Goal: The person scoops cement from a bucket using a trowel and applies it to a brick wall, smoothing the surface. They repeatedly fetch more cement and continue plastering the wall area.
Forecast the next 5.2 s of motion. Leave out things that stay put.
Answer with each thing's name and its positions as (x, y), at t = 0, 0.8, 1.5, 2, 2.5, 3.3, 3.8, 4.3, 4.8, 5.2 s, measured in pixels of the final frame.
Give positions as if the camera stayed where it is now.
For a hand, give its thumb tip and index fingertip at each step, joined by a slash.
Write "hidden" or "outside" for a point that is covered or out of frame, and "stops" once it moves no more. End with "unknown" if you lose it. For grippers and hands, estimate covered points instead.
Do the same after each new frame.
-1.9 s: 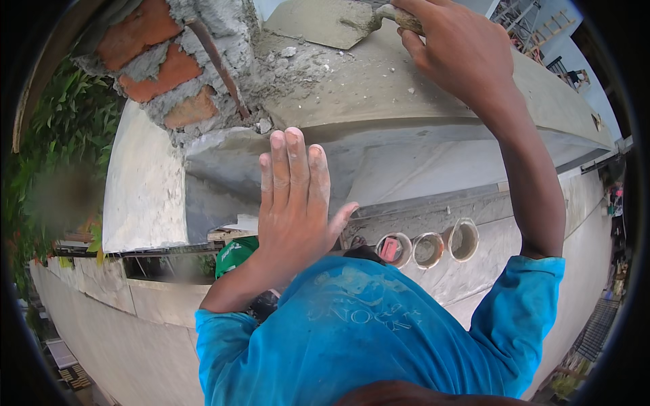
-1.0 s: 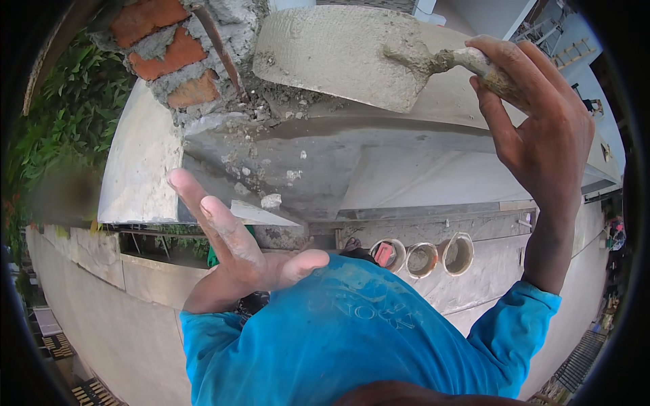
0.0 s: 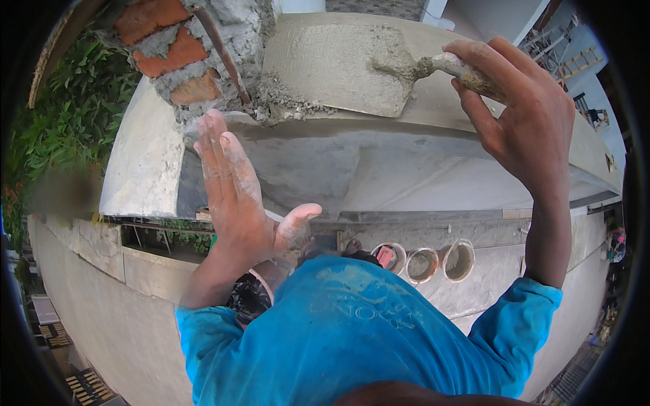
steel trowel with wooden handle: (381, 69) (403, 38) (399, 58) (429, 62) (588, 226) (422, 292) (413, 279) (560, 244) outside outside
right hand: (469, 83)/(453, 47) (486, 65)/(476, 33) (487, 82)/(475, 47) (517, 99)/(513, 63) (579, 243)/(587, 246) (413, 295)/(410, 296) (407, 288)/(399, 287) (510, 270)/(521, 252) (327, 64)/(365, 8) (334, 61)/(359, 8)

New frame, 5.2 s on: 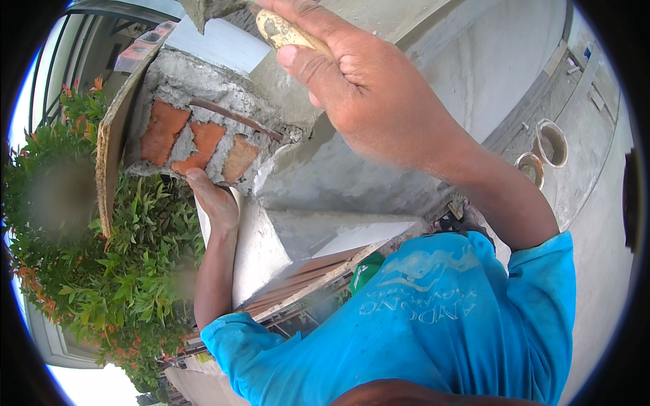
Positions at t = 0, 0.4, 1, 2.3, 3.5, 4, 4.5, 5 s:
steel trowel with wooden handle: (225, 7) (229, 55) (214, 28) (237, 62) (225, 20) (253, 69) (253, 75) (258, 80)
left hand: (185, 173)/(197, 140) (183, 176)/(191, 145) (183, 173)/(187, 143) (178, 175)/(189, 147) (182, 176)/(186, 148) (178, 172)/(192, 144) stops
right hand: (293, 60)/(276, 25) (299, 76)/(280, 45) (292, 63)/(268, 30) (297, 88)/(277, 65) (297, 77)/(290, 72) (332, 81)/(313, 65) (316, 99)/(306, 89) (339, 102)/(320, 75)

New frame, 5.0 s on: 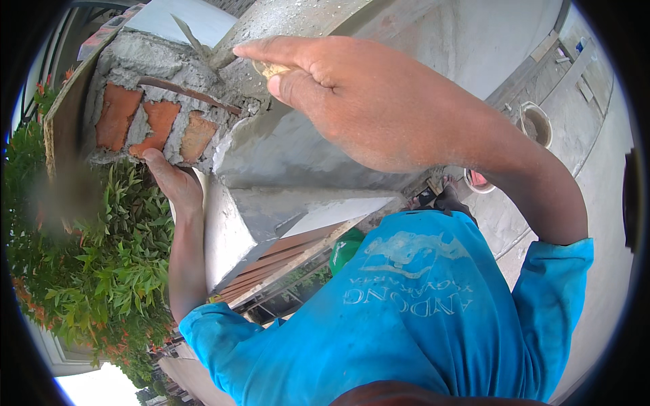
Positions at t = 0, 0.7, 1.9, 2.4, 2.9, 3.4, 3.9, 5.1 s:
steel trowel with wooden handle: (206, 53) outside hidden outside outside (251, 4) (274, 10) (268, 3)
left hand: (142, 156)/(152, 125) (154, 148)/(160, 122) (229, 225)/(217, 206) (224, 233)/(211, 215) (234, 228)/(215, 213) (229, 226)/(214, 211) (230, 221)/(214, 209) (225, 220)/(210, 208)
right hand: (295, 70)/(275, 43) outside unknown

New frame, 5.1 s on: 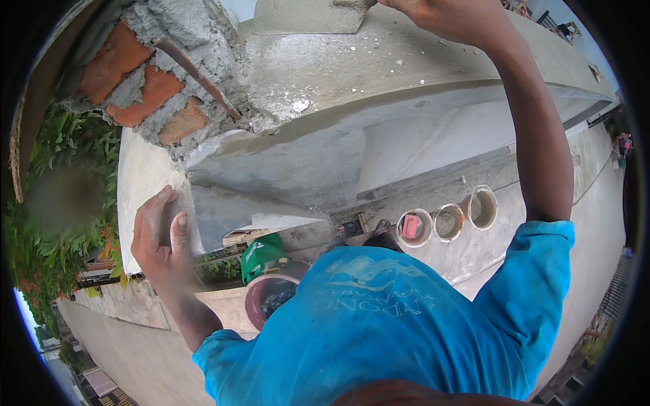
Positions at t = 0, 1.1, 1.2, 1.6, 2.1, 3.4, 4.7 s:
steel trowel with wooden handle: (330, 12) (467, 32) (447, 33) (407, 25) (389, 62) (451, 234) (446, 230)
left hand: (179, 212)/(166, 190) (177, 211)/(165, 189) (177, 212)/(164, 190) (177, 211)/(166, 188) (172, 210)/(158, 189) (321, 214)/(314, 213) (312, 220)/(304, 219)
right hand: outside (520, 47)/(524, 37) (508, 49)/(509, 38) (484, 32)/(484, 20) (491, 66)/(483, 39) (444, 242)/(443, 245) (444, 238)/(443, 242)

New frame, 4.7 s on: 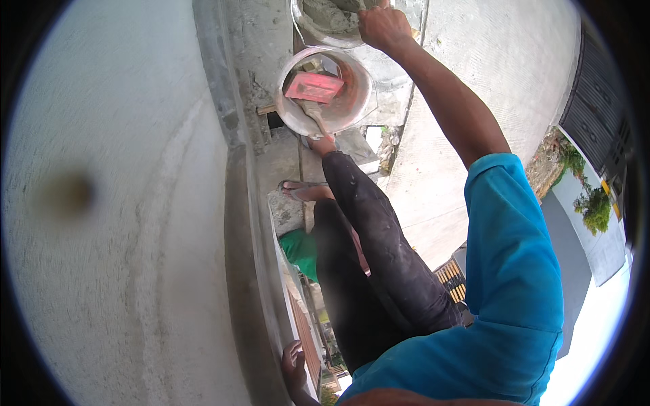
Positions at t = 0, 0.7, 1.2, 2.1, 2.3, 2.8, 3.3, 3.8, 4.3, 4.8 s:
steel trowel with wooden handle: (350, 5) (362, 10) (347, 22) (352, 11) (333, 21) (348, 10) (343, 16) (477, 202) hidden hidden
left hand: (306, 353)/(299, 343) (306, 353)/(300, 344) (304, 352)/(297, 343) (302, 353)/(296, 342) (305, 353)/(298, 343) (305, 354)/(298, 343) (305, 348)/(298, 338) (302, 342)/(295, 330) (306, 350)/(300, 334) outside
right hand: (369, 22)/(375, 26) (381, 10)/(376, 6) (363, 35)/(362, 22) (372, 18)/(379, 18) (351, 28)/(354, 29) (367, 10)/(378, 14) (368, 25)/(378, 38) (512, 251)/(496, 235) unknown

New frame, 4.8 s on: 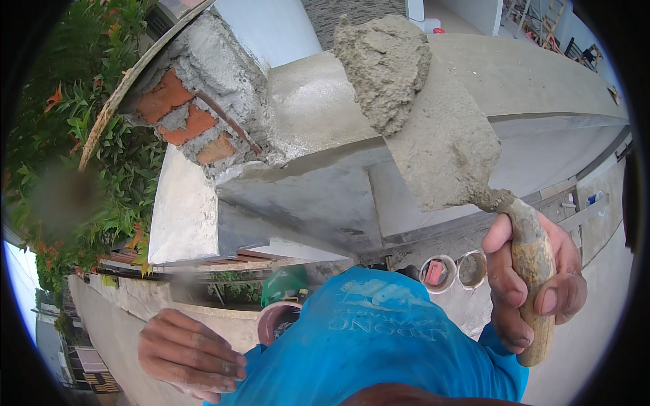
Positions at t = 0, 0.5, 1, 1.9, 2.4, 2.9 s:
steel trowel with wooden handle: (457, 162) (500, 176) (518, 56) (267, 31) (265, 23) (264, 16)
left hand: (224, 390)/(236, 376) (83, 93)/(109, 77) (98, 151)/(123, 135) (69, 210)/(81, 176) (149, 54)/(163, 42) (147, 69)/(155, 55)
right hand: (540, 294)/(483, 227) (492, 178)/(463, 93) outside outside unknown

